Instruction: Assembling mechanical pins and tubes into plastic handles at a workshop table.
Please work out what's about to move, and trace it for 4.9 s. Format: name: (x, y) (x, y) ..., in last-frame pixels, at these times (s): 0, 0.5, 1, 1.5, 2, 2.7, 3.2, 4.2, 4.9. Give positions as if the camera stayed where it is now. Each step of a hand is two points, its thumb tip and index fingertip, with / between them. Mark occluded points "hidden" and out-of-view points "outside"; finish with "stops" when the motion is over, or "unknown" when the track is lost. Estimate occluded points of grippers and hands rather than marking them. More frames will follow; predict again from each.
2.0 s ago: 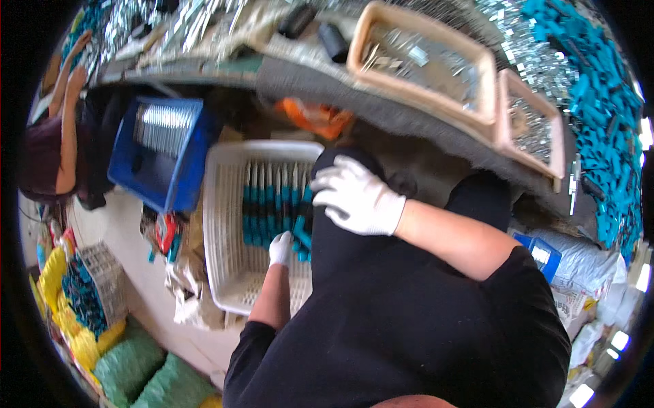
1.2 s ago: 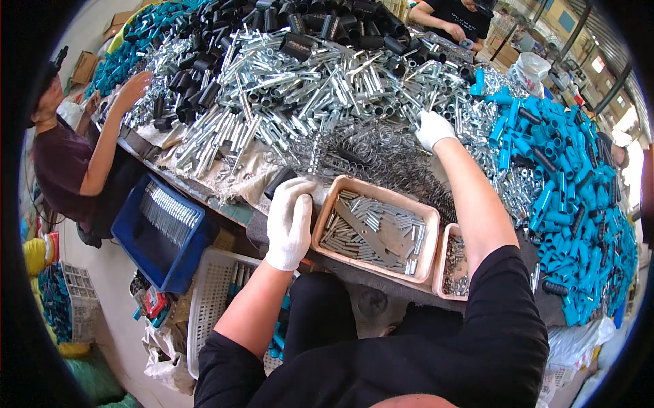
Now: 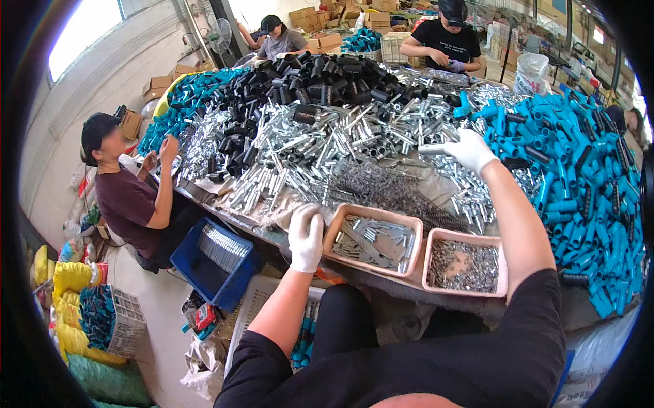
slotted steel tube: (434, 149) (437, 301) (418, 323) (423, 331) (433, 326) (460, 335) (467, 350) (472, 348) (380, 317)
steel nozzle barrel: hidden (400, 302) (395, 314) (401, 311) (426, 324) (442, 359) hidden hidden (370, 341)
left hand: (318, 218)/(317, 210) (431, 315)/(445, 291) (416, 318)/(418, 316) (393, 301)/(405, 297) (434, 320)/(435, 303) (452, 339)/(459, 343) (456, 364)/(455, 359) (466, 359)/(461, 362) (386, 344)/(387, 345)
right hand: (444, 147)/(452, 147) (419, 321)/(409, 301) (422, 352)/(421, 350) (429, 360)/(429, 358) (437, 353)/(426, 353) (519, 355)/(518, 353) (540, 364)/(541, 366) (558, 331)/(560, 321) (408, 330)/(409, 313)

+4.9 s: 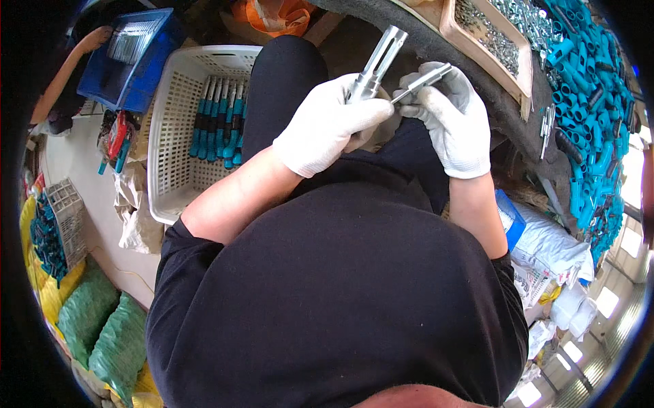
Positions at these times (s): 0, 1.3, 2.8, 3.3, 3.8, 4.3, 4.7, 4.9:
slotted steel tube: (381, 56) (431, 129) (442, 133) (426, 112) (381, 83) (374, 83) (383, 93) (382, 89)
steel nozzle barrel: (357, 99) hidden (396, 147) hidden hidden hidden hidden hidden
long steel firing pin: (421, 83) (464, 125) (473, 124) hidden hidden hidden hidden hidden
left hand: (388, 105)/(384, 111) (412, 142)/(414, 143) (423, 134)/(428, 143) (407, 116)/(416, 127) (366, 85)/(381, 93) (354, 88)/(369, 93) (365, 102)/(377, 105) (363, 98)/(377, 101)
right hand: (423, 91)/(420, 67) (496, 132)/(486, 120) (479, 123)/(460, 111) (451, 98)/(429, 94) outside outside outside outside

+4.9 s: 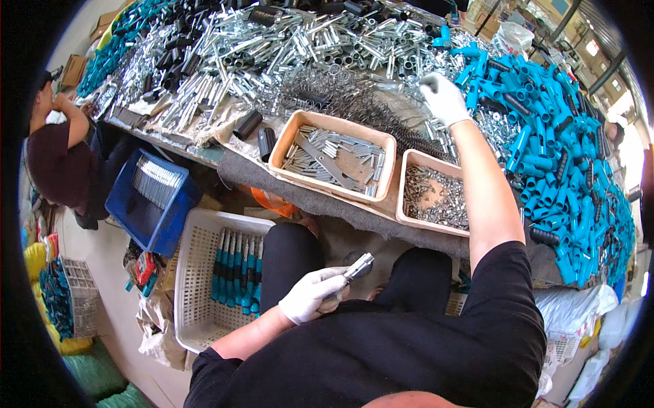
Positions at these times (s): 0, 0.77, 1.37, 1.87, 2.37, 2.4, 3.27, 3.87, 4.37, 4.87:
slotted steel tube: (359, 267) (373, 270) (389, 299) (390, 280) (394, 282) (395, 285) hidden hidden hidden hidden
steel nozzle barrel: hidden (347, 297) (364, 318) (365, 302) (367, 304) (367, 308) (358, 324) hidden hidden hidden
short coil spring: hidden hidden (410, 284) (408, 266) (414, 268) (415, 269) hidden hidden hidden hidden
teal slotted plastic sleeve: hidden hidden hidden hidden (475, 239) (468, 250) (392, 305) (361, 304) (342, 274) (345, 267)
left hand: (344, 280)/(356, 275) (354, 283)/(369, 284) (376, 305)/(386, 307) (376, 287)/(380, 295) (377, 295)/(383, 303) (377, 296)/(384, 304) (368, 305)/(384, 311) (355, 297)/(374, 296) (332, 277)/(349, 283) (333, 272)/(351, 267)
right hand: (420, 92)/(420, 87) (457, 182)/(446, 180) (465, 228)/(465, 211) (506, 153)/(518, 149) (489, 237)/(487, 221) (482, 245)/(480, 231) (395, 288)/(400, 290) (360, 271)/(369, 271) (373, 153)/(373, 150) (370, 241)/(364, 232)

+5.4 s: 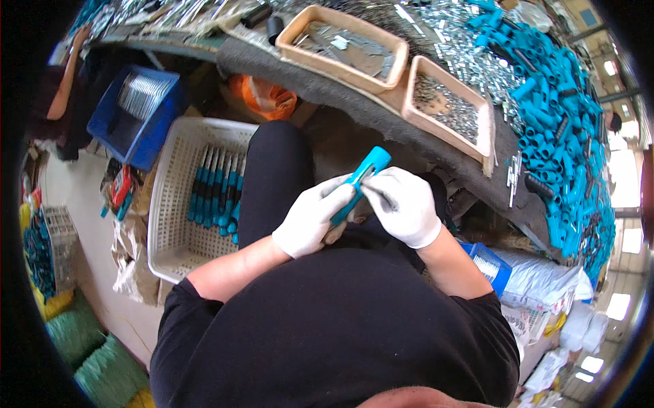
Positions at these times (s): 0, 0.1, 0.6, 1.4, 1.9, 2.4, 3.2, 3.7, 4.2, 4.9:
steel nozzle barrel: hidden hidden hidden (349, 216) (343, 201) (340, 205) hidden hidden hidden hidden
teal slotted plastic sleeve: (360, 183) (362, 184) (392, 202) (377, 167) (369, 156) (366, 156) (374, 168) (382, 179) (394, 186) (370, 171)
left hand: (351, 187)/(362, 178) (352, 193)/(362, 182) (367, 220)/(371, 216) (373, 185)/(374, 188) (364, 173)/(366, 180) (360, 175)/(365, 180) (373, 197)/(362, 177) (369, 210)/(362, 177) (383, 214)/(383, 187) (365, 186)/(365, 170)
right hand: (368, 192)/(368, 183) (369, 197)/(371, 188) (393, 214)/(410, 167) (459, 109)/(457, 107) (459, 111)/(458, 111) (455, 110)/(454, 107) (379, 184)/(383, 176) (381, 196)/(387, 187) (407, 181)/(407, 154) (467, 123)/(455, 113)

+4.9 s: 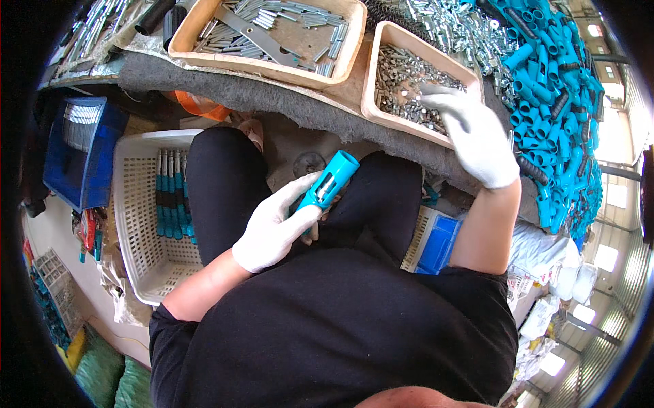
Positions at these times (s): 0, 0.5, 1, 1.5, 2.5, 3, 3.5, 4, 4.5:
steel nozzle barrel: hidden hidden hidden hidden (316, 295) (326, 220) (269, 207) hidden hidden
teal slotted plastic sleeve: (327, 186) (329, 183) (325, 185) (322, 200) (335, 233) (285, 169) (236, 126) (302, 153) (329, 159)
small steel pin: hidden hidden (433, 77) (328, 215) hidden hidden hidden hidden hidden
left hand: (321, 212)/(323, 180) (323, 209)/(321, 175) (318, 203)/(322, 175) (318, 226)/(331, 193) (342, 262)/(348, 229) (298, 189)/(298, 151) (226, 135)/(261, 123) (302, 164)/(308, 175) (321, 177)/(330, 171)
right hand: (453, 110)/(438, 97) (446, 83)/(441, 77) (441, 82)/(442, 73) (329, 223)/(335, 208) (332, 264)/(318, 223) (316, 231)/(308, 207) (283, 220)/(295, 193) unknown

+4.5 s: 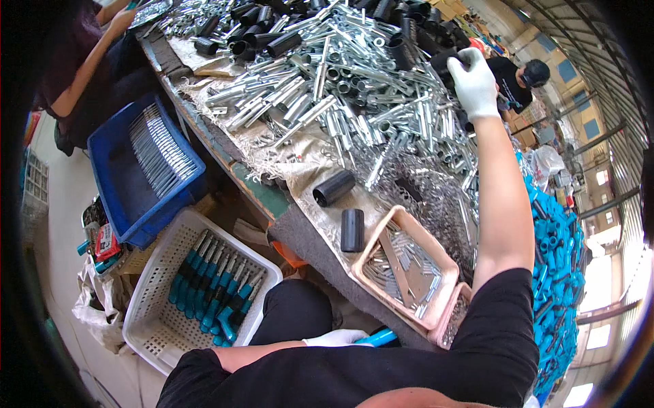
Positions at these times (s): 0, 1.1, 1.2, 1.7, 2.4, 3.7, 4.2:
teal slotted plastic sleeve: (376, 339) (365, 395) (373, 382) (375, 362) (363, 375) (382, 387) (373, 388)
black grip sleeve with lettering: (446, 63) (375, 393) (376, 381) (371, 363) (360, 378) (378, 392) (369, 392)
teal pistol handle with black pad: (508, 355) (508, 355) (508, 355) (508, 355) (508, 355) (507, 349) (512, 369)
left hand: (370, 351)/(371, 344) (370, 405)/(373, 385) (380, 397)/(377, 382) (378, 380)/(371, 367) (369, 391)/(366, 379) (378, 402)/(380, 399) (374, 403)/(373, 397)
right hand: (455, 62)/(460, 60) (378, 400)/(381, 396) (412, 378)/(415, 368) (468, 273)/(470, 268) (414, 395)/(416, 389) (495, 342)/(507, 337) (516, 364)/(519, 363)

